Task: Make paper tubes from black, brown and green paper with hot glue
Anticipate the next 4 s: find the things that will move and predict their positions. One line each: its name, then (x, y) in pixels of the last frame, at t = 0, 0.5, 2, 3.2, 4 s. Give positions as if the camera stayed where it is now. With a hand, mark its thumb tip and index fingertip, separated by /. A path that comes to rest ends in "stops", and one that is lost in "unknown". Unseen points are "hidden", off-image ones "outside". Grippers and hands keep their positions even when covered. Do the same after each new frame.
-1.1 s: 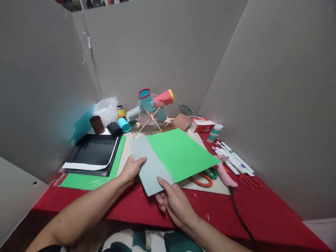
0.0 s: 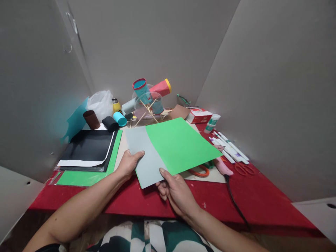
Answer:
grey-blue paper strip: (145, 155) (146, 155) (146, 154) (147, 165) (142, 161)
large green paper sheet: (178, 145) (181, 146) (179, 148) (168, 157) (170, 151)
left hand: (146, 152)/(144, 151) (149, 154)/(146, 152) (148, 153)/(148, 155) (134, 145)/(129, 139) (138, 144)/(137, 143)
right hand: (159, 167)/(157, 181) (160, 165)/(157, 172) (158, 165)/(159, 168) (160, 173)/(163, 170) (156, 168)/(156, 178)

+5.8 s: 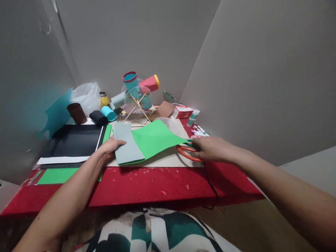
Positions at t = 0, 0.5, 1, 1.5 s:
orange and green handled scissors: (187, 149) (218, 148) (221, 144) (232, 110)
right hand: (189, 152)/(193, 150) (227, 154)/(237, 155) (214, 159)/(221, 156) (234, 121)/(218, 124)

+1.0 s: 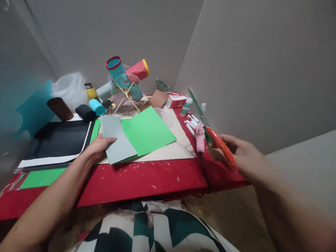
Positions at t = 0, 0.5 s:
orange and green handled scissors: (211, 136) (222, 98)
right hand: (203, 152)/(210, 148) (224, 110)/(206, 115)

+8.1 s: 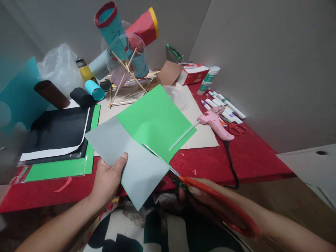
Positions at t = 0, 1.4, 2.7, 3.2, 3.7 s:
grey-blue paper strip: (128, 157) (134, 161) (138, 163) (141, 168) (140, 170)
large green paper sheet: (156, 122) (161, 124) (163, 127) (165, 127) (162, 127)
orange and green handled scissors: (195, 188) (193, 190) hidden (200, 188) (192, 182)
left hand: (128, 153)/(125, 151) (132, 155)/(129, 149) (136, 158)/(131, 149) (140, 160)/(133, 149) (139, 162)/(135, 153)
right hand: (188, 187)/(185, 200) (181, 187)/(188, 201) unknown

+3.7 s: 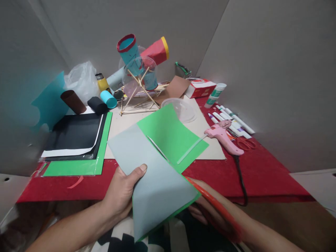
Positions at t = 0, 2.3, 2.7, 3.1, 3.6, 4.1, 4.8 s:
grey-blue paper strip: (149, 173) (151, 186) (151, 187) (123, 163) (130, 141) (132, 139) (127, 143)
large green paper sheet: (171, 136) (172, 139) (167, 145) stops
green paper strip: hidden hidden (171, 230) (151, 183) hidden hidden hidden
orange and green handled scissors: (197, 189) hidden (178, 171) (206, 129) (203, 106) (202, 108) (201, 110)
left hand: (148, 165)/(144, 157) (149, 174)/(149, 170) (150, 179)/(151, 171) (124, 153)/(124, 151) (129, 132)/(127, 131) (131, 132)/(130, 133) (128, 134)/(130, 136)

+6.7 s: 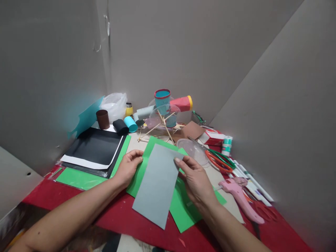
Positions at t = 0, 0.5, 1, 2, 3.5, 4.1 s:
grey-blue paper strip: (159, 183) (166, 183) (164, 182) (144, 165) (197, 132) (197, 132)
green paper strip: (145, 167) (153, 168) (152, 169) (165, 181) (233, 162) (193, 169)
left hand: (146, 159)/(145, 156) (153, 161)/(148, 159) (161, 168)/(153, 163) (145, 151)/(140, 150) (215, 164)/(215, 142) (186, 196)/(194, 194)
right hand: (174, 158)/(179, 159) (182, 157)/(186, 158) (183, 157)/(186, 158) (174, 161)/(176, 165) (258, 152)/(252, 148) (202, 155)/(198, 151)

